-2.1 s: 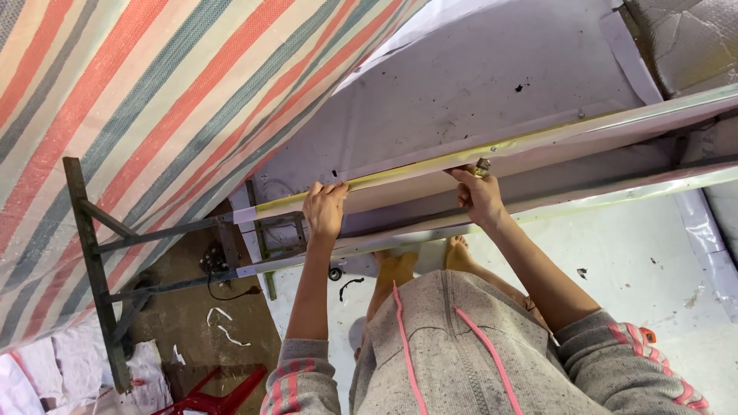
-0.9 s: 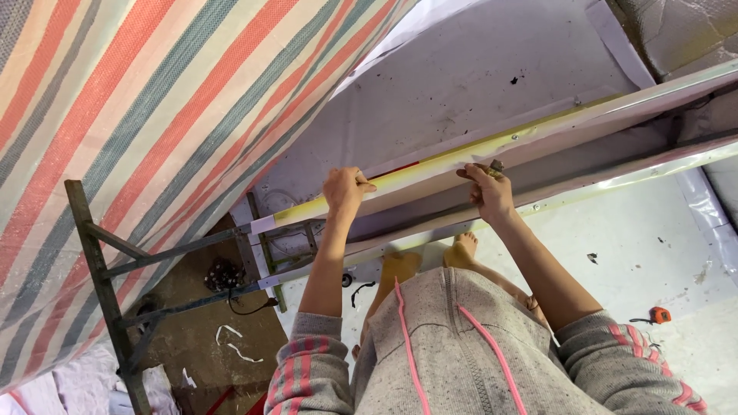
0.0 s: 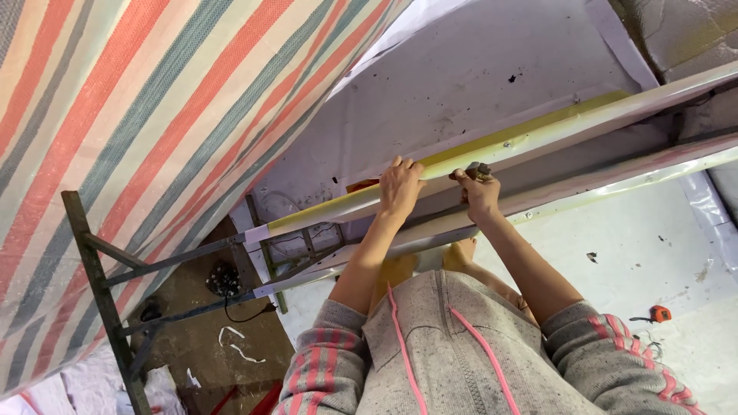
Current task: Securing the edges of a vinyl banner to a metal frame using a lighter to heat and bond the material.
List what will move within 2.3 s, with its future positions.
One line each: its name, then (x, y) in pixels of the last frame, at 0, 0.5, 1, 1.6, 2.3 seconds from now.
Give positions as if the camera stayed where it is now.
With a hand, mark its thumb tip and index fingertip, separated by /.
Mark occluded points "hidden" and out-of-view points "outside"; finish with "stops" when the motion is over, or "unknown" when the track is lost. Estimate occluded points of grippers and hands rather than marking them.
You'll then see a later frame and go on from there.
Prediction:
yellow lighter: (480, 172) (456, 188) (454, 173) (460, 162) (456, 165)
left hand: (424, 184)/(420, 172) (419, 179)/(413, 173) (366, 196)/(360, 181) (360, 202)/(357, 195) (361, 205)/(354, 196)
right hand: (458, 167)/(464, 176) (467, 187)/(451, 159) (463, 170)/(459, 160) (462, 171)/(469, 156) (461, 172)/(465, 161)

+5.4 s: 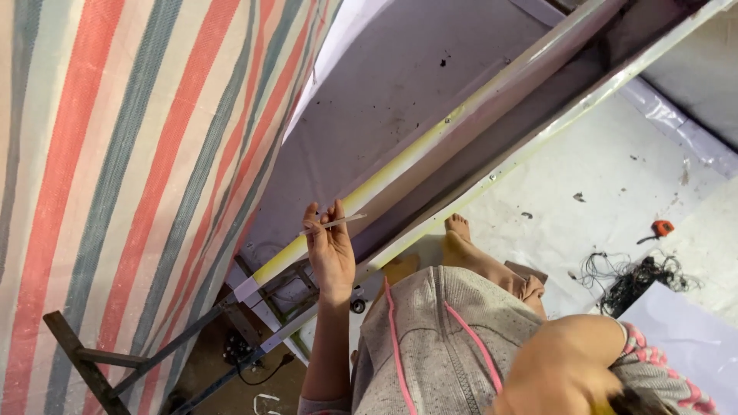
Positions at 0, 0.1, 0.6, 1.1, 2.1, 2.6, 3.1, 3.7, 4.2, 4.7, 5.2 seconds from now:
yellow lighter: hidden (565, 348) (423, 230) (417, 225) (417, 224) (411, 222) (421, 223) (431, 216) (431, 217) (427, 209) (426, 209)
translucent white glue stick: (336, 222) (335, 224) (314, 222) hidden hidden (324, 208) (361, 208) (379, 214) (388, 208) stops
left hand: (306, 224)/(315, 206) (310, 228)/(317, 208) (294, 225)/(300, 215) (351, 225)/(337, 212) (349, 217)/(339, 216) (331, 200)/(335, 185) (347, 210)/(351, 202) (370, 214)/(374, 210) (368, 215)/(378, 206) (374, 215)/(384, 204) (374, 215)/(384, 204)

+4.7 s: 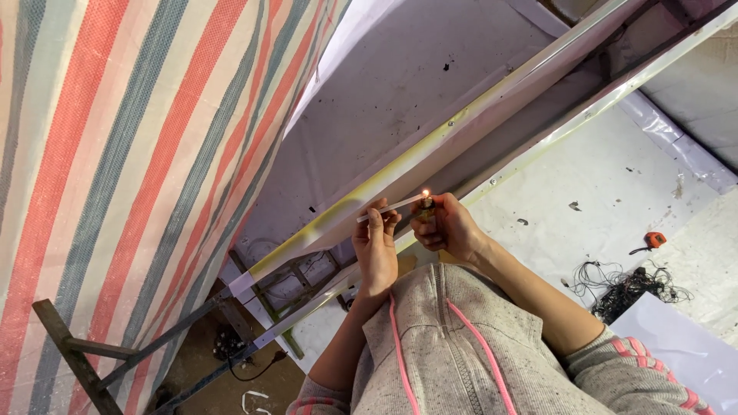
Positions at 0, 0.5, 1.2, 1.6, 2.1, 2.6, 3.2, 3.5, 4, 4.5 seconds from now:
yellow lighter: (427, 210) (425, 210) (426, 212) (426, 213) (426, 162) (394, 147) (379, 152) (378, 155) (380, 156) (386, 158)
translucent white glue stick: (390, 207) (389, 208) (387, 207) (386, 208) (351, 214) (356, 203) (350, 201) (351, 199) (352, 192) (338, 196)
left hand: (373, 214)/(384, 203) (373, 213)/(384, 204) (370, 214)/(382, 205) (369, 215)/(380, 206) (335, 220)/(343, 207) (351, 204)/(353, 197) (354, 190)/(360, 184) (355, 188)/(361, 183) (360, 184)/(360, 182) (364, 187)/(362, 193)
right hand: (433, 194)/(412, 210) (434, 195)/(412, 210) (432, 197)/(411, 212) (434, 195)/(416, 213) (431, 155)/(412, 137) (405, 141)/(403, 141) (386, 152)/(383, 149) (390, 150)/(384, 150) (393, 151)/(387, 151) (398, 153)/(392, 153)

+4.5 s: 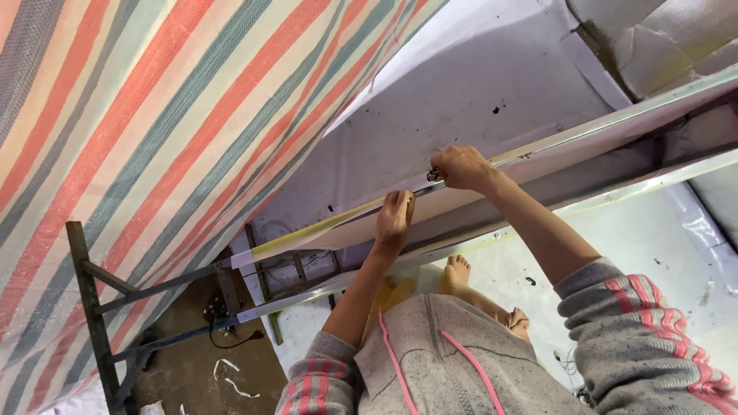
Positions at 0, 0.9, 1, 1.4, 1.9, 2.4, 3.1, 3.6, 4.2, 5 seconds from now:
yellow lighter: (435, 174) (441, 171) (445, 177) (454, 205) (469, 179) (459, 167) (472, 158) (502, 153) (505, 193) (497, 282)
translucent white glue stick: (389, 199) (363, 199) (362, 197) hidden hidden hidden hidden hidden hidden hidden
left hand: (415, 197)/(411, 202) (377, 196)/(376, 190) (370, 196)/(375, 189) (422, 187)/(422, 180) (436, 183)/(428, 177) (418, 198)/(403, 186) (276, 258)/(272, 260) (244, 281)/(242, 281) (264, 262)/(261, 255) (400, 224)/(397, 208)
right hand: (448, 173)/(441, 171) (455, 173)/(448, 170) (457, 178)/(449, 175) (456, 192)/(457, 191) (460, 186)/(464, 174) (471, 182)/(469, 174) (466, 180)/(480, 168) (487, 167)/(501, 160) (518, 196)/(513, 152) (509, 278)/(505, 240)

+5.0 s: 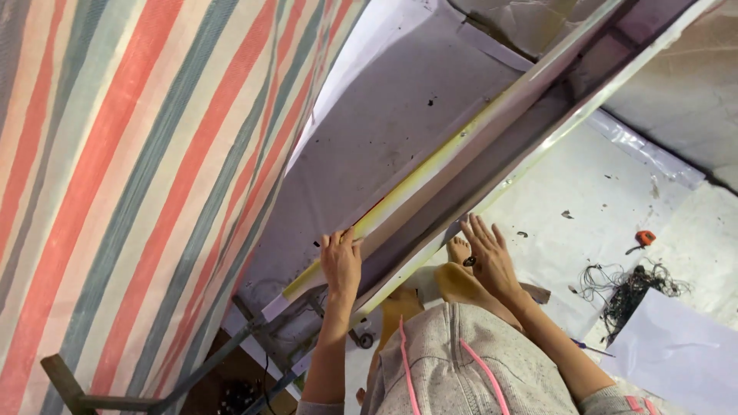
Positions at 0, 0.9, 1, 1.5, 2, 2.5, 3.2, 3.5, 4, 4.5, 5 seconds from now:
yellow lighter: (470, 261) (471, 265) (473, 265) (502, 261) (519, 267) (511, 272) (513, 281) (514, 281) (517, 267) (502, 261) (507, 256)
left hand: (361, 244)/(353, 230) (381, 185)/(378, 182) (378, 188)/(374, 187) (353, 207)/(347, 205) (353, 224)/(348, 209) (382, 228)/(369, 219) (434, 189)/(423, 186) (427, 189)/(417, 190) (407, 210)/(408, 202) (414, 200)/(413, 191) (413, 199)/(416, 187)
right hand: (480, 252)/(461, 220) (478, 263)/(461, 246) (479, 264)/(464, 248) (506, 263)/(495, 251) (524, 269)/(511, 259) (518, 271)/(504, 264) (519, 279)/(505, 272) (519, 278)/(507, 271) (520, 264)/(505, 259) (507, 255)/(494, 253) (512, 254)/(499, 250)

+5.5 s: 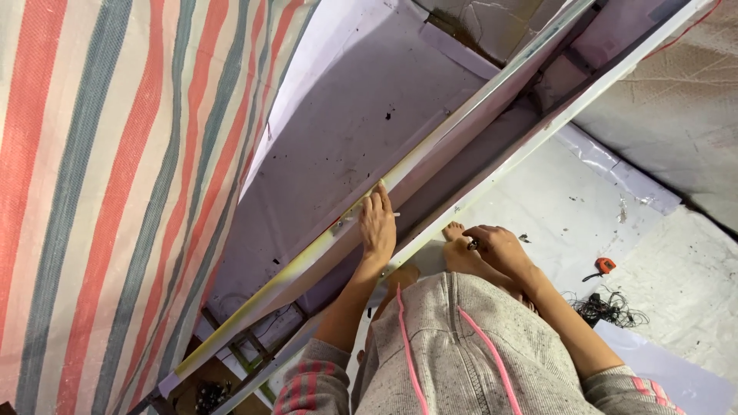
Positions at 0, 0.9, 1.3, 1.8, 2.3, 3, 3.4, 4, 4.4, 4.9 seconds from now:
yellow lighter: (474, 244) (448, 216) (440, 223) (451, 221) (455, 224) (452, 226) (449, 225) (443, 220) (430, 161) (396, 132)
translucent white glue stick: (372, 217) (364, 195) (379, 204) (399, 211) (411, 214) (411, 214) (410, 214) (401, 211) (318, 215) (360, 202)
left hand: (383, 203)/(381, 186) (349, 186)/(357, 163) (362, 204)/(366, 188) (387, 213)/(389, 197) (401, 218)/(402, 204) (401, 216)/(404, 205) (400, 217)/(403, 205) (390, 214)/(392, 204) (312, 222)/(311, 211) (362, 200)/(360, 193)
right hand: (479, 246)/(465, 237) (446, 232)/(438, 222) (443, 202)/(436, 238) (453, 202)/(452, 237) (457, 210)/(456, 241) (454, 209)/(449, 240) (453, 209)/(447, 240) (448, 203)/(441, 235) (426, 166)/(417, 149) (397, 145)/(396, 134)

